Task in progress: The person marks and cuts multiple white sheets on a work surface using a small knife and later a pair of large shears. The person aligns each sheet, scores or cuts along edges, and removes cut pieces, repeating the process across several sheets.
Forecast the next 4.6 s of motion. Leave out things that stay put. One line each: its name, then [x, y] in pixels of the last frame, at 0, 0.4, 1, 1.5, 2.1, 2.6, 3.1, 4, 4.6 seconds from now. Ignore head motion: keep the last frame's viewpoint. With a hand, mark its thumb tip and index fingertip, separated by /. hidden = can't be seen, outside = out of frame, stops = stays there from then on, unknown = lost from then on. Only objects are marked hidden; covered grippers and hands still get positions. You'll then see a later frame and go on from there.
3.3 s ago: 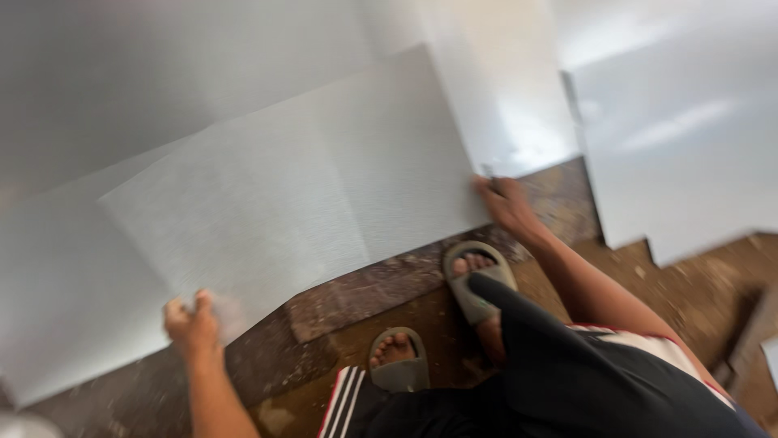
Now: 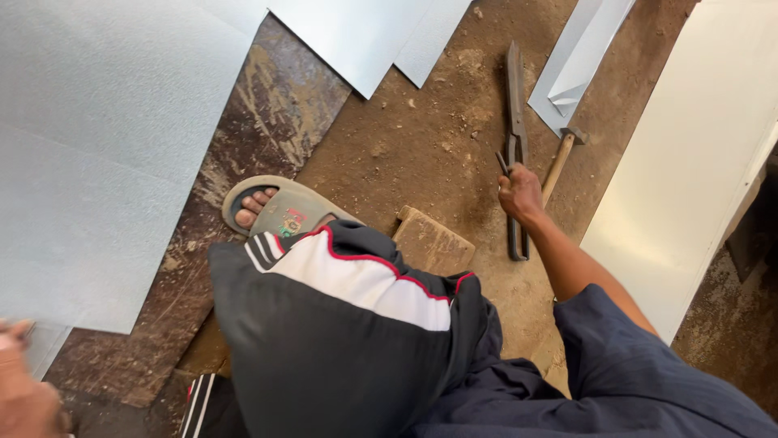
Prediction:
large metal shears: [517, 140] [518, 154] [385, 121] [225, 82] [131, 97] [164, 104] [281, 151] [228, 167] [231, 165]
long galvanized metal sheet: [103, 170] [103, 170] [103, 170] [103, 170] [75, 54] [64, 29] outside outside outside
small scoring knife: [502, 164] [491, 190] hidden hidden hidden hidden hidden hidden hidden
left hand: [39, 326]/[19, 315] [201, 275]/[195, 259] [166, 287]/[159, 268] [87, 280]/[67, 268] [61, 290]/[19, 320] outside outside outside outside
right hand: [499, 173]/[505, 176] [500, 186]/[530, 194] [483, 134]/[505, 138] [352, 128]/[374, 122] [249, 150]/[273, 165] [290, 165]/[321, 161] [382, 188]/[391, 187] [331, 207]/[339, 207] [330, 206]/[355, 210]

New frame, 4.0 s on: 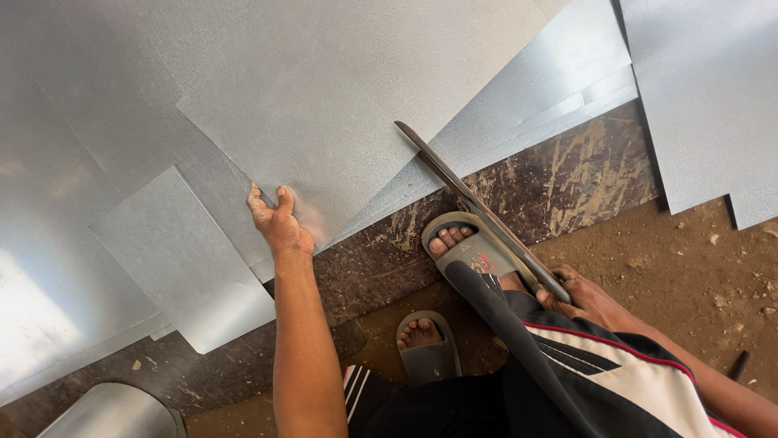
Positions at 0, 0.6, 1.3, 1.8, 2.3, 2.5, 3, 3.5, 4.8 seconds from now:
large metal shears: [472, 201] [474, 201] [448, 181] [446, 178] [420, 154] [419, 155] [422, 157] [403, 143] [343, 85]
long galvanized metal sheet: [371, 79] [367, 71] [369, 56] [354, 53] [361, 16] [354, 20] outside [380, 0] outside
left hand: [287, 188]/[257, 179] [288, 187]/[257, 179] [280, 184]/[246, 178] [388, 174]/[372, 141] [353, 152]/[366, 136] [352, 154]/[364, 137] [349, 157]/[363, 139] [347, 162]/[359, 144] [322, 154]/[334, 134]
right hand: [539, 294]/[540, 290] [537, 289]/[553, 303] [501, 259]/[518, 276] [514, 272]/[523, 268] [508, 261]/[526, 279] [497, 261]/[515, 275] [491, 250]/[508, 261] [473, 240]/[497, 256] [412, 183]/[441, 192]

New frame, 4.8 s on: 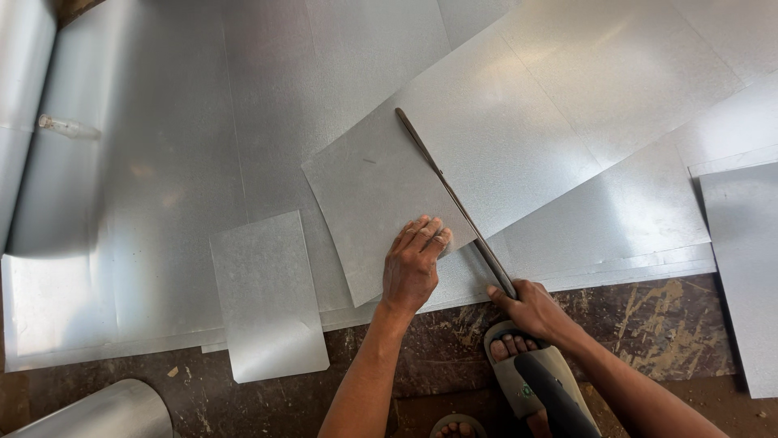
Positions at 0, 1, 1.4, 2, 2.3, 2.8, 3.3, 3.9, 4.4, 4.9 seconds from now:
large metal shears: [452, 195] [438, 187] [417, 201] [412, 210] [425, 221] [443, 218] [468, 232] [457, 232] stops
long galvanized metal sheet: [511, 122] [506, 160] [506, 160] [564, 131] [434, 132] [392, 86] [360, 102] [374, 121] [375, 122] [375, 113]
left hand: [432, 243]/[448, 231] [306, 337]/[319, 303] [519, 226]/[493, 200] [495, 152]/[488, 157] [357, 143]/[356, 145] [301, 177]/[303, 177] [337, 168]/[340, 175] [378, 177]/[389, 180] stops
right hand: [489, 290]/[510, 307] [486, 283]/[498, 297] [475, 295]/[491, 293] [479, 294]/[495, 288] [480, 299]/[501, 304] [502, 306]/[521, 326] [526, 326]/[541, 349] [507, 339]/[520, 346] [502, 338]/[517, 349] [506, 335]/[533, 352]

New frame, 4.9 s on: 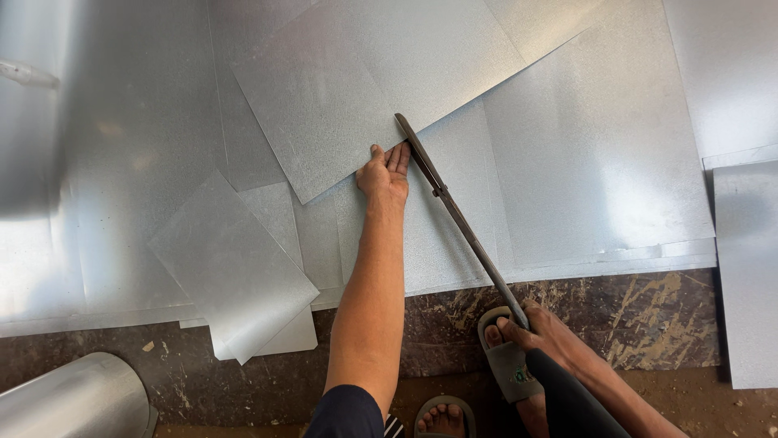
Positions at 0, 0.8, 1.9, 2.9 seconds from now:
large metal shears: [453, 209] [441, 193] [432, 179] [419, 165]
long galvanized metal sheet: [374, 75] [380, 79] [389, 77] [404, 99]
left hand: [376, 149]/[381, 153] [379, 156]/[382, 161] [385, 165]/[391, 166] [395, 185]/[400, 187]
right hand: [500, 320]/[524, 337] [483, 294]/[501, 307] [470, 272]/[485, 289] [448, 250]/[468, 269]

